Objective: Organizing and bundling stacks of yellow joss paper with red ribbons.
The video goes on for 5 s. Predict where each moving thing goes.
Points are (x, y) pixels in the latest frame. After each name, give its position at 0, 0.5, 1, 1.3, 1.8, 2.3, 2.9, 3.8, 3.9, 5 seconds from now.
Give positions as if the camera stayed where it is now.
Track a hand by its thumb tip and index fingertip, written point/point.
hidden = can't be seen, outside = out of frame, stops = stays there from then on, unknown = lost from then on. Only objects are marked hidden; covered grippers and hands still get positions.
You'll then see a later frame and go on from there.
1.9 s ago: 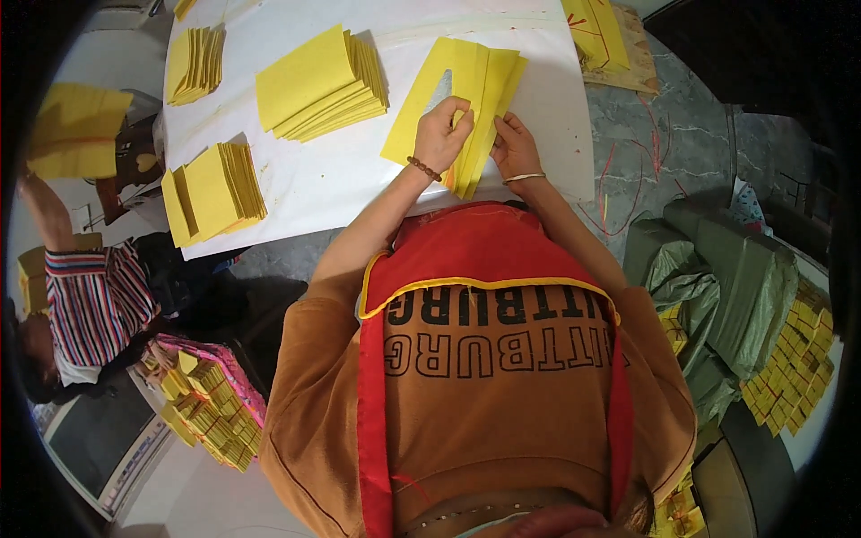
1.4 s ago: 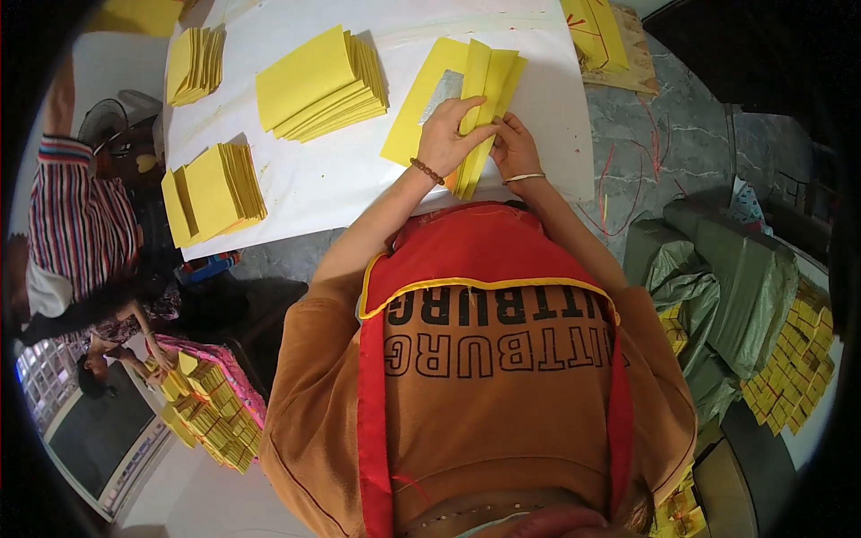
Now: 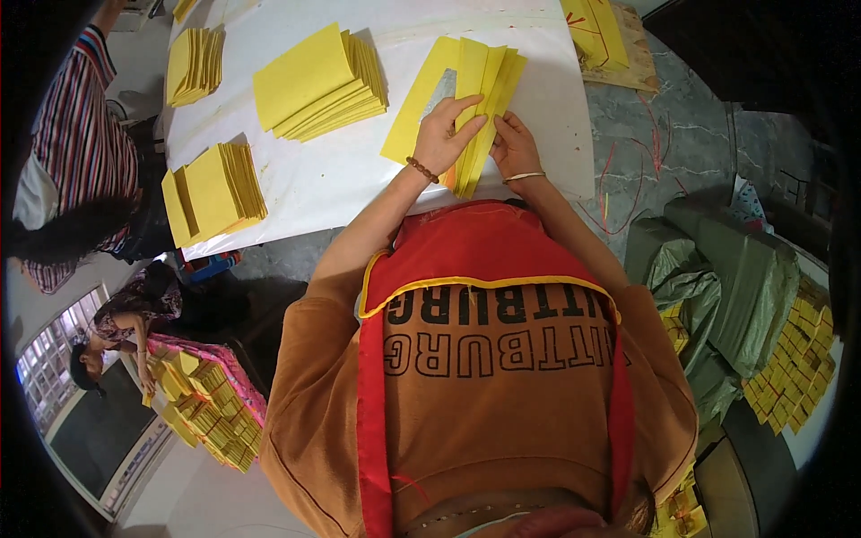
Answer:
yellow joss paper sheets with silver foil: (455, 112) (454, 112) (454, 112) (454, 112) (452, 113) (452, 112) (496, 100) (494, 110) (494, 110) (478, 113)
left hand: (484, 122)/(479, 100) (475, 118)/(478, 102) (487, 126)/(479, 101) (479, 122)/(474, 100) (474, 117)/(481, 99) (480, 122)/(486, 100) (466, 111)/(463, 92) (429, 118)/(434, 78) (430, 120)/(443, 82) (445, 123)/(437, 120)
right hand: (498, 116)/(490, 113) (497, 116)/(489, 114) (497, 117)/(488, 115) (498, 116)/(490, 114) (484, 121)/(484, 110) (486, 117)/(486, 107) (533, 108)/(533, 92) (528, 121)/(522, 114) (527, 123)/(520, 116) (519, 127)/(524, 108)

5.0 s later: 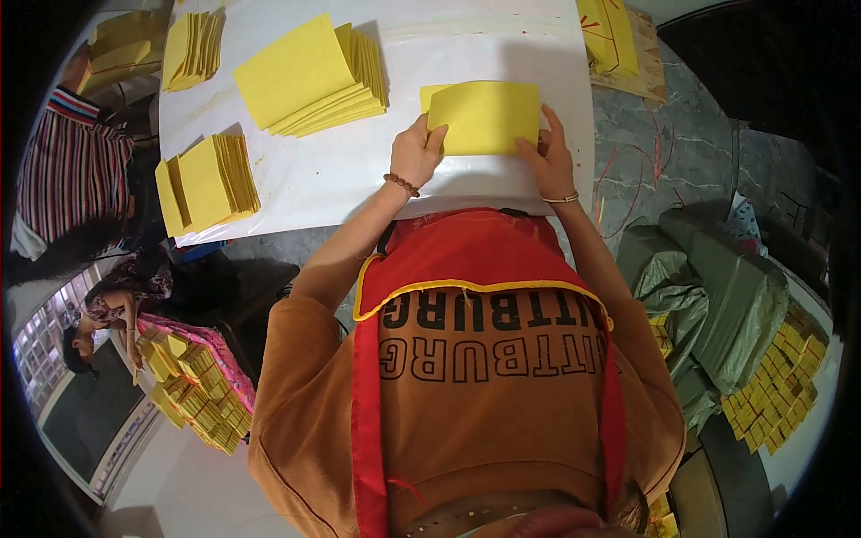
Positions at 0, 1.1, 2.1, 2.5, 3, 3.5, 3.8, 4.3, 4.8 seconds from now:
yellow joss paper sheets with silver foil: (482, 118) (473, 116) (370, 32) (319, 73) hidden hidden hidden hidden hidden
stack of folded yellow joss paper: (311, 78) (311, 78) (311, 78) (328, 95) (336, 87) (348, 94) (399, 70) (439, 86) (456, 68)
left hand: (447, 127)/(439, 122) (496, 148)/(499, 111) (355, 62)/(374, 16) (321, 104)/(328, 69) (303, 91)/(291, 89) (321, 107)/(311, 89) (364, 107)/(305, 59) (410, 140)/(373, 68) (397, 112)/(348, 53)
right hand: (522, 138)/(529, 117) (510, 149)/(523, 117) (553, 105)/(539, 94) (364, 52)/(383, 45) (358, 82)/(368, 55) (383, 100)/(394, 49) (437, 98)/(470, 16) (463, 134)/(492, 48) (491, 89)/(489, 66)

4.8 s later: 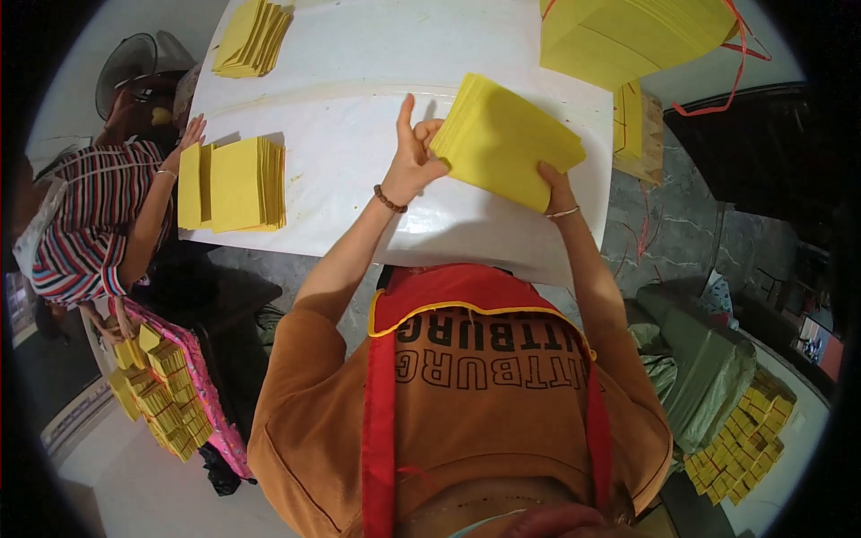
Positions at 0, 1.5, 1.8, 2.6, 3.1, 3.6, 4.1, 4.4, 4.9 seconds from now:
stack of folded yellow joss paper: (506, 141) (536, 152) (533, 166) (518, 168) (515, 167) (512, 167) (507, 162) (489, 151) (468, 142)
left hand: (451, 172)/(416, 101) (506, 145)/(494, 113) (503, 148)/(501, 124) (511, 167)/(499, 140) (518, 173)/(493, 137) (525, 185)/(489, 140) (515, 193)/(479, 120) (488, 161)/(442, 112) (443, 138)/(421, 116)
right hand: (531, 167)/(530, 143) (558, 158)/(531, 142) unknown

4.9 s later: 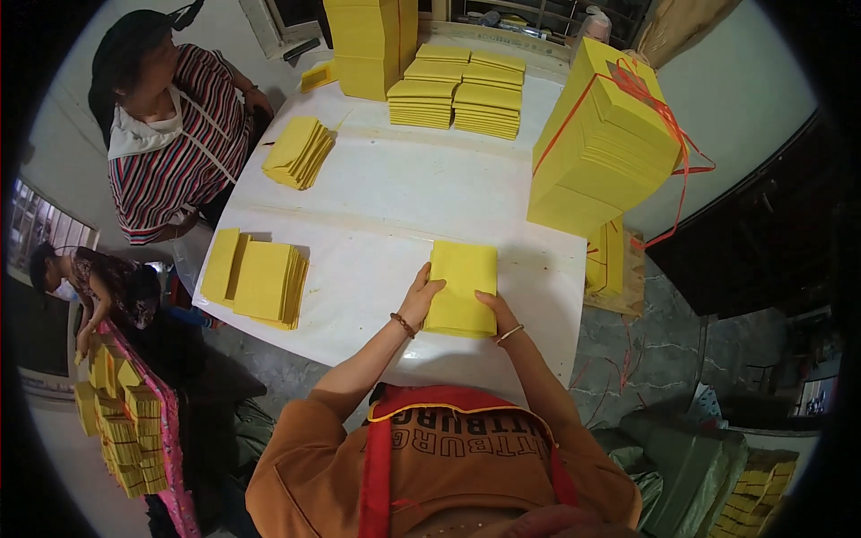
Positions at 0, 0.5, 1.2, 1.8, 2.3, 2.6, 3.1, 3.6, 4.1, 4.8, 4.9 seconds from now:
stack of folded yellow joss paper: (463, 286) (472, 265) (507, 265) (473, 216) (441, 25) (438, 8) (449, 29) (449, 38) (450, 39) (450, 36) (463, 37)
left hand: (443, 282)/(427, 261) (455, 272)/(453, 263) (472, 274)/(454, 261) (450, 238)/(444, 229) (418, 53)/(427, 58) (422, 18)/(425, 21) (433, 31)/(435, 34) (435, 40)/(435, 45) (436, 42)/(435, 48) (424, 35)/(422, 41) (426, 38)/(416, 41)
right hand: (477, 293)/(467, 283) (482, 276)/(481, 262) (504, 268)/(500, 250) (481, 227)/(477, 219) (491, 245)/(501, 222) (490, 252)/(498, 227) (489, 260)/(499, 237) (489, 262)/(499, 241) (489, 263)/(499, 240) (485, 258)/(493, 234) (486, 255)/(495, 233)

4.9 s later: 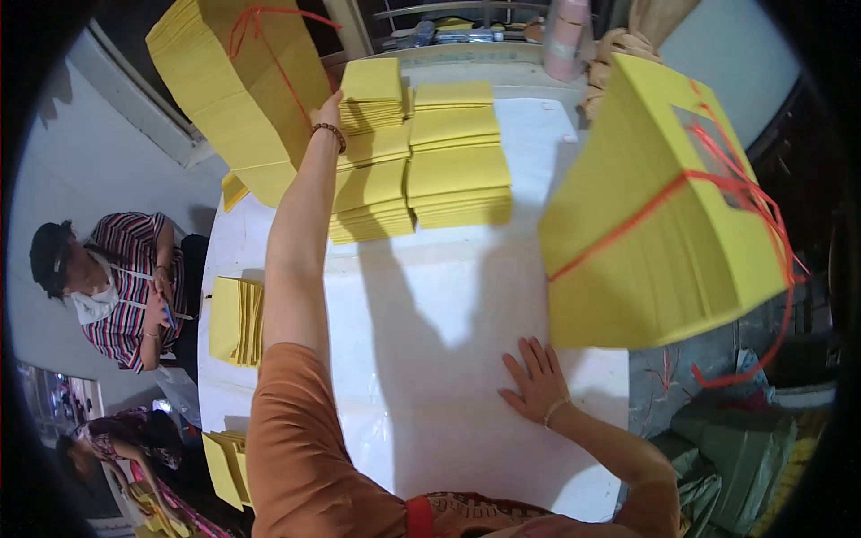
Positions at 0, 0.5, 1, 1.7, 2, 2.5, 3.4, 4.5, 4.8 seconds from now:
red ribbon: (737, 186) (737, 186) (769, 211) (784, 210) (742, 165) (739, 122) (699, 54) (616, 45) (605, 53)
left hand: (337, 90)/(327, 97) (676, 137)/(675, 112) (770, 192)/(773, 181) unknown
right hand: (504, 391)/(508, 356) (504, 377)/(508, 347) (711, 328)/(710, 319) (734, 175)/(720, 124) (730, 175)/(710, 134) (735, 145)/(733, 105) (703, 85)/(694, 86) (703, 194)/(701, 198) (694, 247)/(706, 225)

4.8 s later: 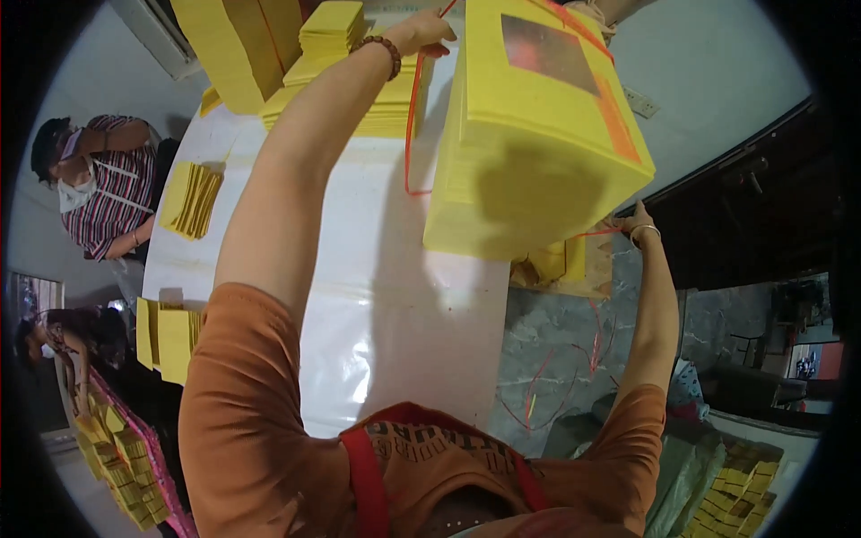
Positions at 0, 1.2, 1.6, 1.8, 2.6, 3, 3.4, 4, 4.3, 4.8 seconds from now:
red ribbon: (558, 13) (612, 198) (612, 198) (612, 198) (612, 198) (612, 198) (612, 198) (612, 198) (612, 198) (607, 183)
tall stack of yellow joss paper with silver foil: (535, 128) (535, 128) (535, 128) (521, 160) (526, 145) (529, 136) (527, 127) (530, 125) (537, 115) (534, 111)
left hand: (490, 23)/(488, 21) (476, 154)/(413, 73) (482, 217)/(415, 128) (490, 217)/(431, 134) (491, 193)/(453, 154) (492, 193)/(457, 156) (490, 197)/(454, 157) (493, 196)/(456, 153) (490, 195)/(454, 149) (462, 17)/(461, 21)
right hand: (637, 226)/(657, 212) (596, 219)/(573, 197) (588, 223)/(558, 203) (591, 226)/(556, 201) (612, 218)/(561, 188) (522, 211)/(556, 187) (511, 207)/(565, 193) (511, 205)/(569, 196) (519, 200)/(568, 195) (551, 190)/(561, 181)

